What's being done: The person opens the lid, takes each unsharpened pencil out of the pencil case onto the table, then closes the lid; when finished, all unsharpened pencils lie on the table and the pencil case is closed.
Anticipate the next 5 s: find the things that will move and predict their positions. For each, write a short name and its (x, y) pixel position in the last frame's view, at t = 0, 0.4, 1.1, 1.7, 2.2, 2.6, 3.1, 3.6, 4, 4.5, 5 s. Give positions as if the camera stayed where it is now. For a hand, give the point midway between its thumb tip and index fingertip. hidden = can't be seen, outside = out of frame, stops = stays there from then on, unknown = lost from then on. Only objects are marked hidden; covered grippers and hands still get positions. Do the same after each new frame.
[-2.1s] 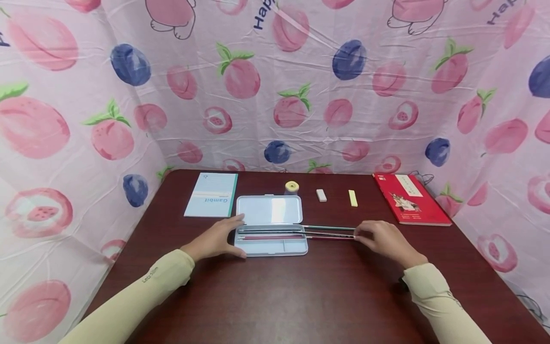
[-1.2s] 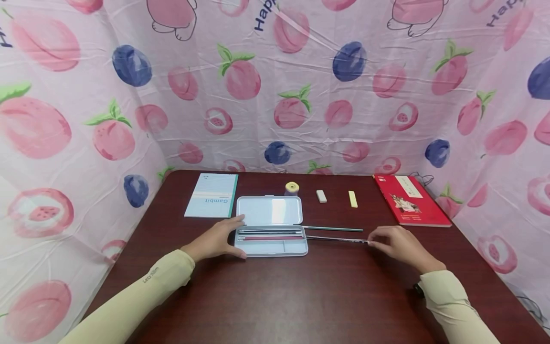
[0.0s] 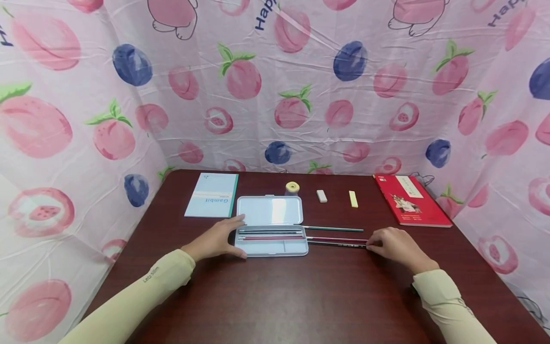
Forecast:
black pencil: (270, 234) (270, 234) (270, 234) (270, 234) (271, 235) (271, 235) (272, 234) (272, 234) (275, 233) (285, 234) (298, 234)
right hand: (372, 250) (362, 242) (317, 229) (304, 233) (303, 234) (302, 234) (302, 234) (303, 234) (306, 233) (318, 235) (331, 237)

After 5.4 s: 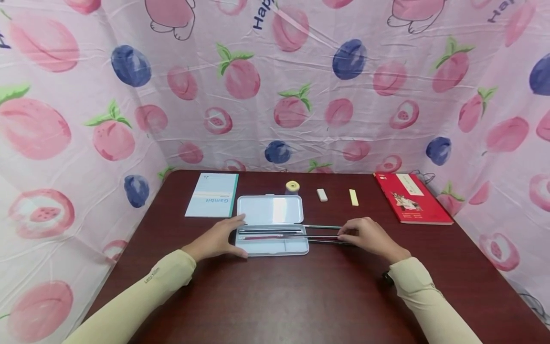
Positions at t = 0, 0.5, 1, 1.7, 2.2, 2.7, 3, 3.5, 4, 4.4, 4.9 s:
black pencil: (312, 236) (325, 237) (338, 240) (344, 247) stops
right hand: (344, 239) (357, 244) (371, 245) (380, 250) (375, 252) (374, 252) (370, 249) (334, 230) (305, 230) (302, 232) (301, 234)

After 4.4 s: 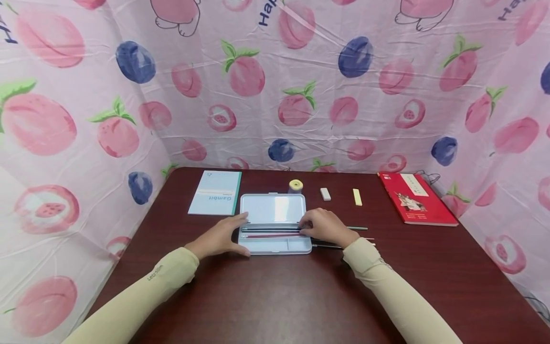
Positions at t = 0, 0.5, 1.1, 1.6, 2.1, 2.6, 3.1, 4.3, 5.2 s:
blue pencil: (273, 229) (273, 230) (273, 230) (274, 230) (274, 230) (277, 230) (283, 231) (315, 240) (340, 261)
right hand: (305, 231) (304, 233) (305, 234) (305, 233) (305, 233) (307, 232) (315, 233) (349, 246) (373, 264)

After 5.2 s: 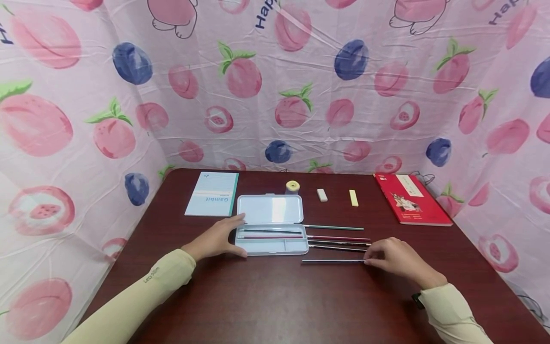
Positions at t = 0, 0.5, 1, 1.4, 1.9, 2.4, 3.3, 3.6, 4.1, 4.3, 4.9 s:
right hand: (369, 264) (373, 266) (373, 266) (368, 259) (335, 235) (310, 234) (301, 235) stops

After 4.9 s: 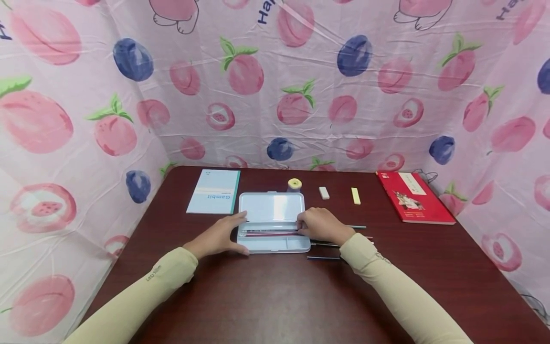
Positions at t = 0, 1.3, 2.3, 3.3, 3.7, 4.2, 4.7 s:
dark pencil with white eraser: (273, 230) (297, 231) (328, 255) (338, 267) stops
right hand: (304, 232) (331, 237) (364, 259) (372, 273) (372, 274) (359, 257) (327, 235)

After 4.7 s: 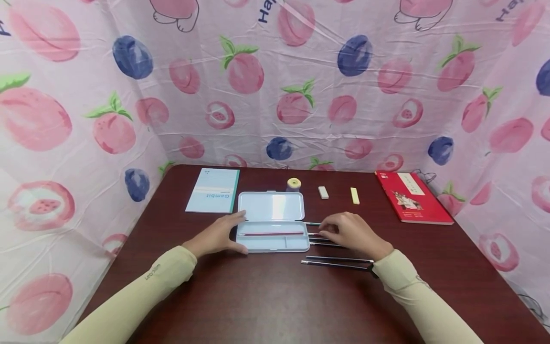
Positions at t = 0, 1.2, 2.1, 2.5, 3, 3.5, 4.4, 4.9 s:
red pencil: (272, 234) (272, 234) (273, 233) (272, 233) (272, 232) (274, 231) (281, 230) (289, 229)
right hand: (326, 234) (304, 232) (303, 233) (304, 233) (304, 233) (304, 232) (313, 229) (325, 231)

